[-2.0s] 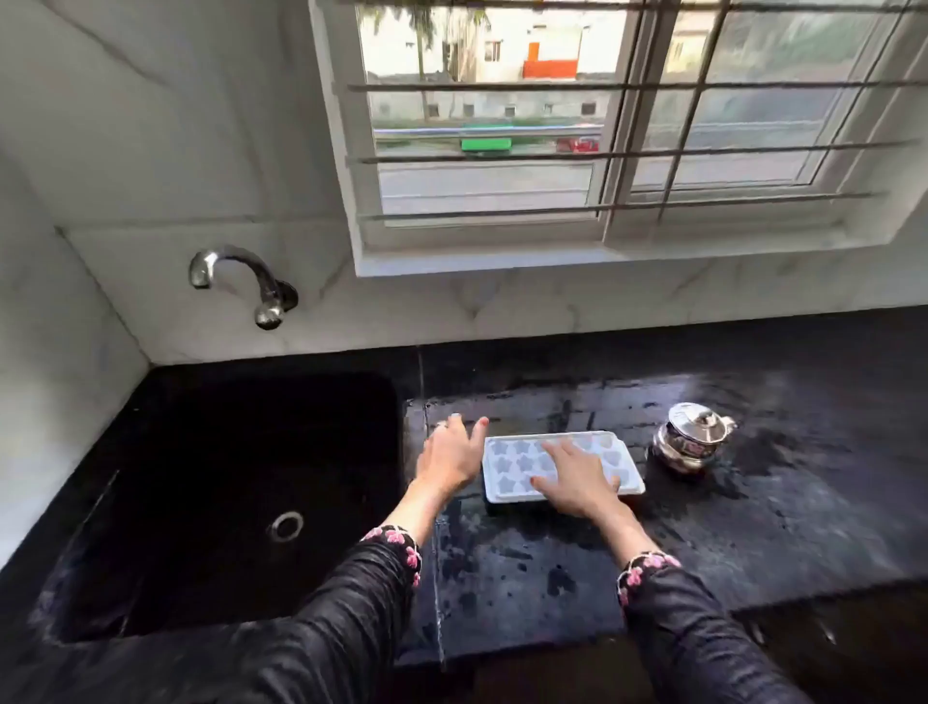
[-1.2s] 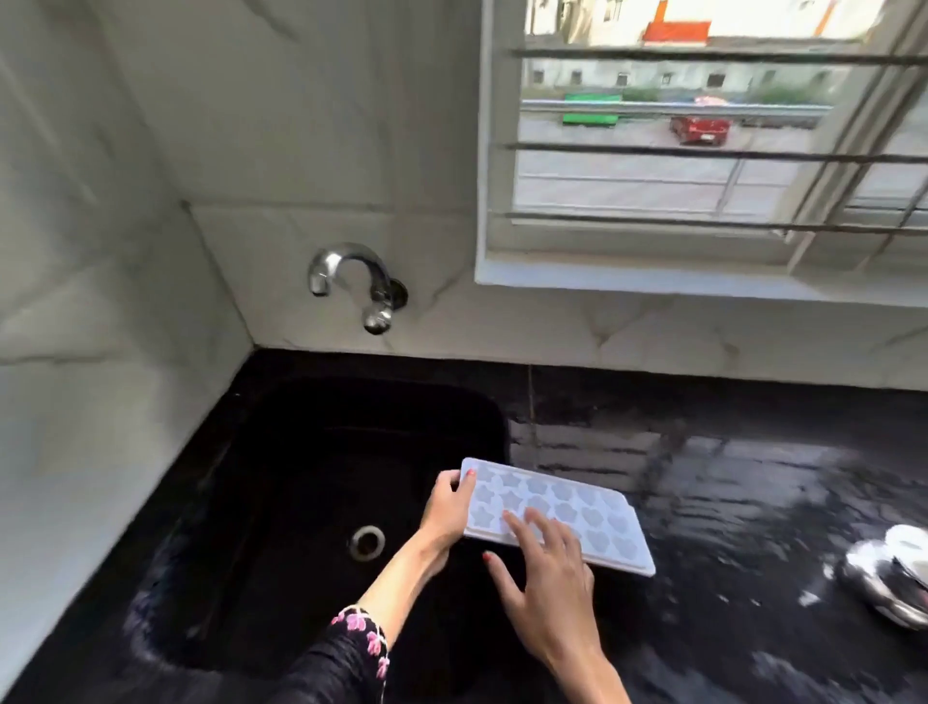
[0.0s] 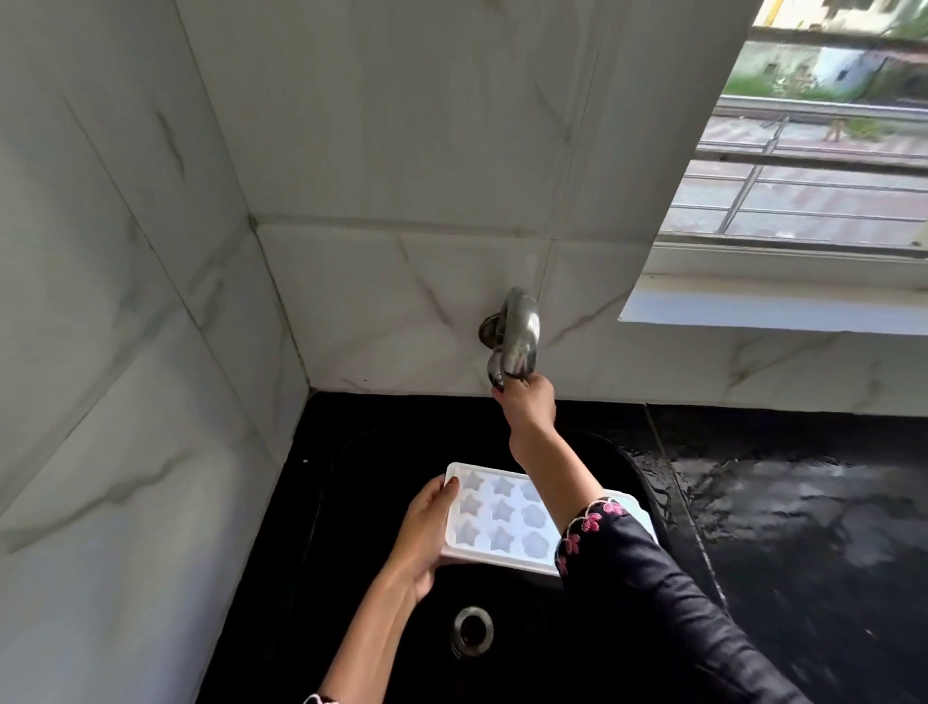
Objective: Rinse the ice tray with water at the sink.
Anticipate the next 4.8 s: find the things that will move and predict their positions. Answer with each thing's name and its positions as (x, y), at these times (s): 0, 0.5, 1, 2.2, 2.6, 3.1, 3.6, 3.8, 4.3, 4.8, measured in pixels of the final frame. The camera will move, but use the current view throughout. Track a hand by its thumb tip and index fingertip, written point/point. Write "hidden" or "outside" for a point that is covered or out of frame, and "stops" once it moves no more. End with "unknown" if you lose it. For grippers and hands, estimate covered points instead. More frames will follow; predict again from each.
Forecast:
white plastic ice tray: (545, 521) (564, 534) (563, 518) (516, 499) (490, 497) (484, 498) (461, 490) (454, 495) stops
left hand: (458, 482)/(474, 488) (463, 476)/(482, 477) (465, 463)/(485, 464) (420, 453)/(443, 453) (390, 452)/(413, 453) (389, 456)/(413, 458) (371, 446)/(387, 447) (359, 457)/(382, 458) (362, 454)/(386, 455) (366, 451)/(392, 456)
right hand: (499, 373)/(494, 383) (485, 419)/(477, 439) (483, 477)/(483, 463) (487, 488)/(496, 455) (471, 504)/(471, 462) (479, 488)/(489, 466) (463, 496)/(474, 455) (486, 509)/(494, 460) (486, 497)/(500, 468) (491, 494)/(500, 478)

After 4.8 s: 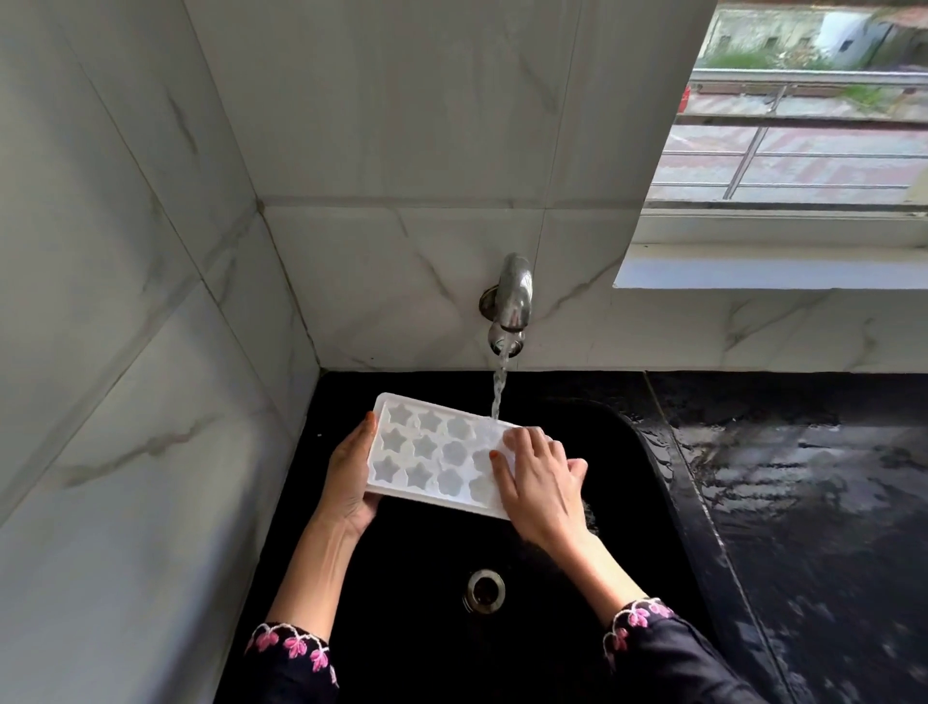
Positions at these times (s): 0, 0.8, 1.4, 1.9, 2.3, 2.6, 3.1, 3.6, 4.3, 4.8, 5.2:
white plastic ice tray: (461, 459) (469, 472) (525, 471) (548, 455) (542, 455) (530, 457) (519, 455) (499, 454) (491, 447) (477, 452) (474, 448)
left hand: (376, 417)/(401, 422) (446, 417)/(450, 403) (453, 424)/(473, 433) (480, 405)/(500, 414) (465, 409)/(485, 417) (449, 414)/(468, 420) (437, 412)/(457, 417) (413, 421)/(436, 426) (404, 413)/(424, 417) (390, 420)/(409, 427) (386, 414)/(404, 420)
right hand: (495, 452)/(503, 439) (503, 481)/(507, 468) (465, 476)/(457, 443) (488, 452)/(485, 433) (482, 466)/(479, 430) (467, 469)/(472, 428) (466, 468)/(480, 441) (479, 487)/(490, 450) (482, 492)/(487, 449) (489, 480)/(497, 455) (475, 462)/(487, 441)

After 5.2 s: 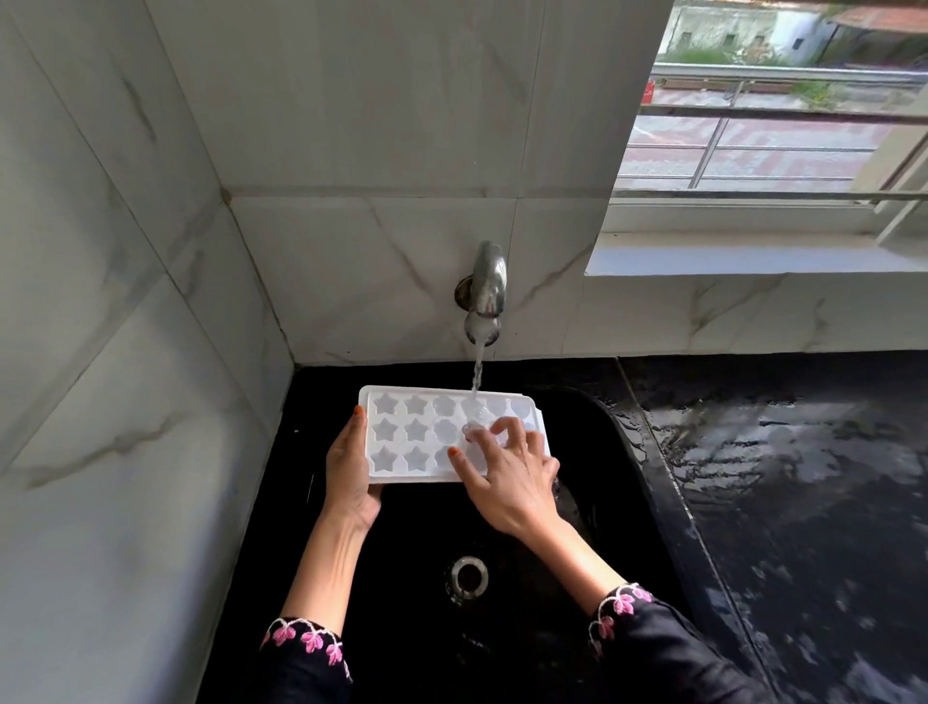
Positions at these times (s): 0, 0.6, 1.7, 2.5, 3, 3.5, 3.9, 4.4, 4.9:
white plastic ice tray: (454, 435) (440, 435) (433, 430) (502, 435) (524, 405) (519, 407) (490, 419) (468, 415) (466, 417)
left hand: (364, 405)/(383, 412) (352, 399)/(373, 406) (348, 398)/(376, 404) (435, 396)/(457, 407) (441, 375)/(478, 388) (436, 376)/(464, 391) (402, 392)/(440, 401) (381, 395)/(419, 399) (379, 397)/(414, 401)
right hand: (455, 449)/(466, 428) (457, 478)/(469, 437) (492, 479)/(502, 423) (467, 499)/(446, 441) (494, 477)/(461, 421) (504, 491)/(465, 428) (477, 498)/(450, 442) (492, 491)/(466, 430) (479, 500)/(452, 440)

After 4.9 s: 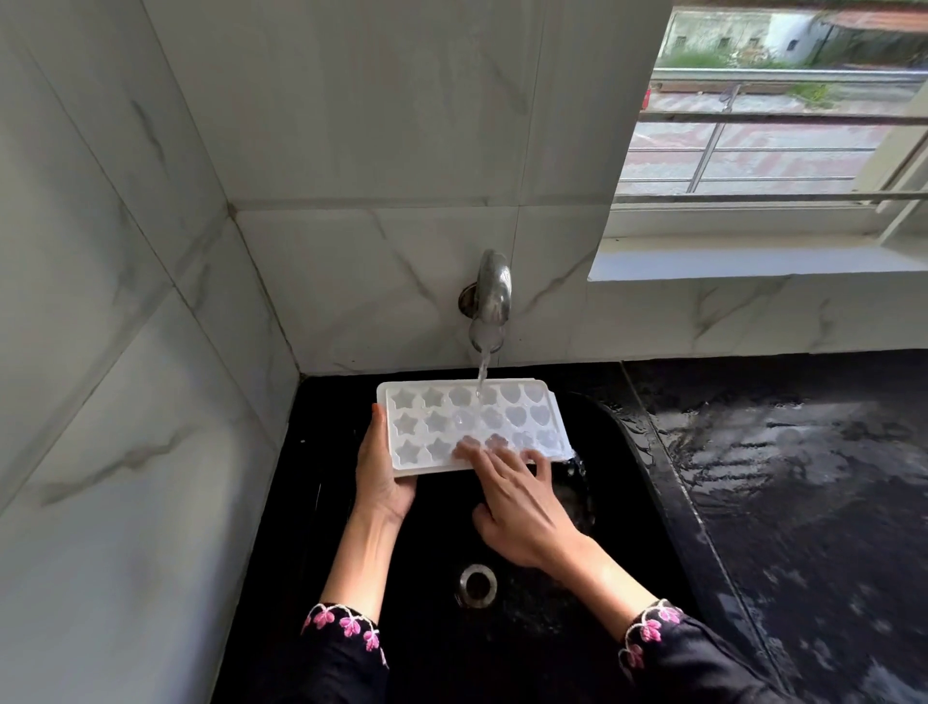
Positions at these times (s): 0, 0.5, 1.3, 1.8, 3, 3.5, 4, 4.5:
white plastic ice tray: (473, 425) (469, 422) (465, 431) (457, 428) (456, 443) (528, 485) (491, 478) (497, 454)
left hand: (385, 406)/(420, 410) (377, 406)/(415, 407) (374, 413)/(408, 413) (365, 410)/(399, 410) (379, 412)/(406, 418) (495, 379)/(491, 405) (420, 420)/(430, 450) (411, 419)/(435, 439)
right hand: (487, 508)/(458, 448) (500, 514)/(488, 454) (511, 515)/(496, 458) (520, 501)/(508, 454) (533, 498)/(529, 468) (561, 535)/(566, 553) (552, 433)/(540, 434) (450, 471)/(450, 419)

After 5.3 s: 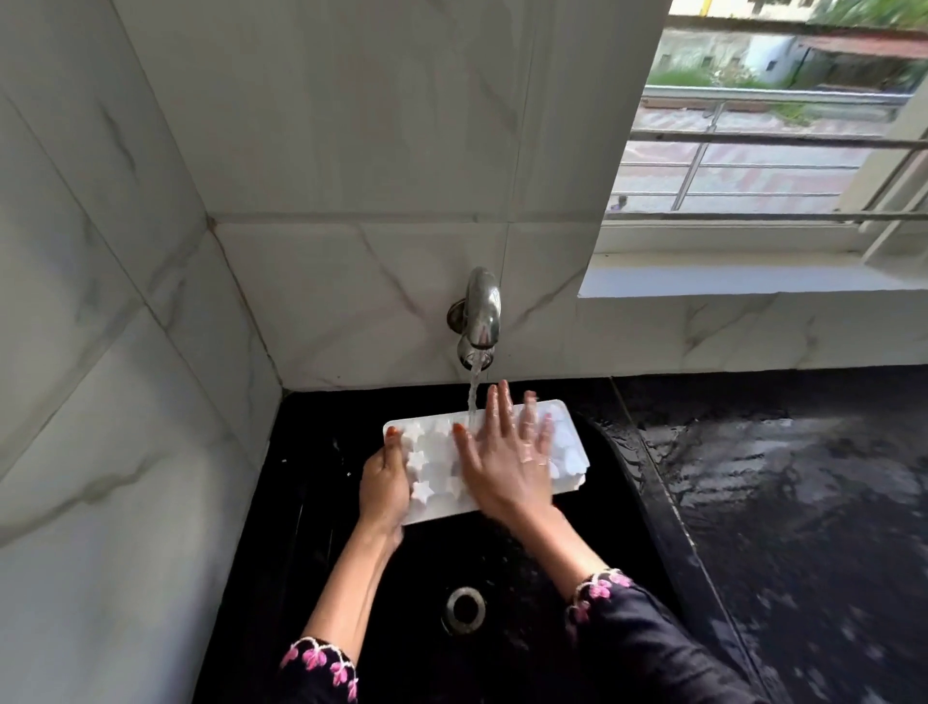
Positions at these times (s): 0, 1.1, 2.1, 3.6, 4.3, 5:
white plastic ice tray: (484, 462) (457, 466) (421, 471) (512, 465) (481, 470) (466, 536)
left hand: (395, 425)/(422, 444) (374, 426)/(396, 451) (342, 469)/(361, 479) (439, 447)/(447, 429) (404, 455)/(410, 440) (375, 518)/(377, 504)
right hand: (458, 425)/(488, 384) (475, 403)/(479, 414) (499, 434)/(490, 410) (445, 390)/(433, 412) (473, 365)/(468, 393) (549, 534)/(550, 495)

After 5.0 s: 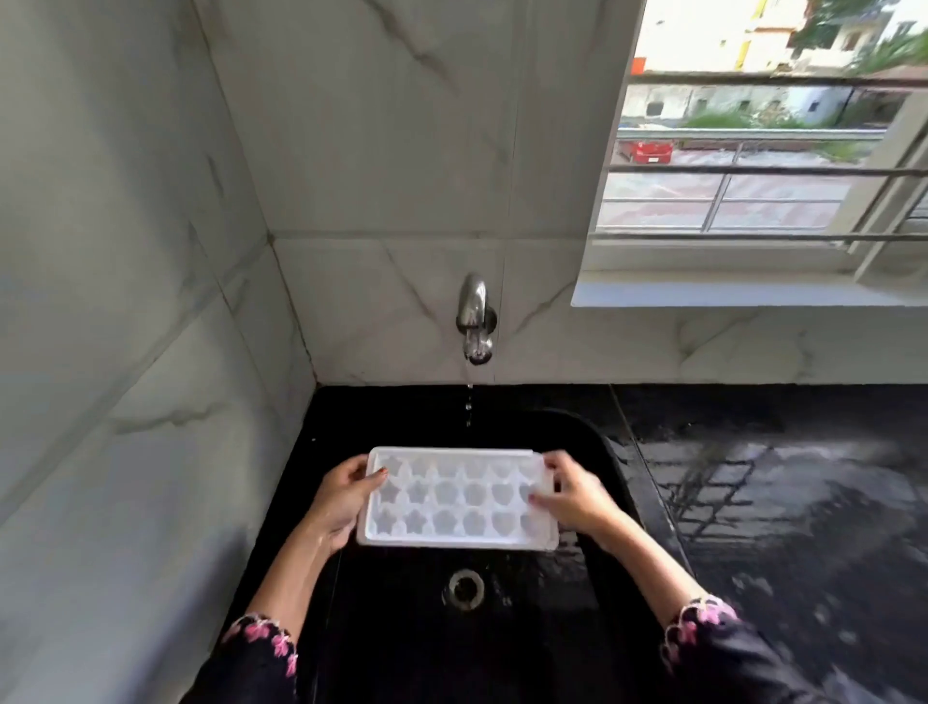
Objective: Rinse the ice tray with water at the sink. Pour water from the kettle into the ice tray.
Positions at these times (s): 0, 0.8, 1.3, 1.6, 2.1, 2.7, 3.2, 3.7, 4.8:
white plastic ice tray: (460, 498) (530, 439) (516, 527) (535, 455) (527, 514) (535, 483) (616, 521) (847, 566) (870, 586)
left hand: (384, 478)/(386, 468) (436, 442)/(424, 430) (426, 539)/(419, 532) (429, 468)/(420, 458) (431, 526)/(424, 518) (424, 497)/(420, 492) (528, 478)/(523, 473) (756, 525)/(726, 500) (789, 553)/(743, 526)
right hand: (531, 499)/(536, 469) (634, 444)/(649, 438) (614, 530)/(624, 521) (642, 461)/(656, 459) (629, 518)/(633, 515) (634, 498)/(654, 503) (713, 516)/(735, 515) outside outside

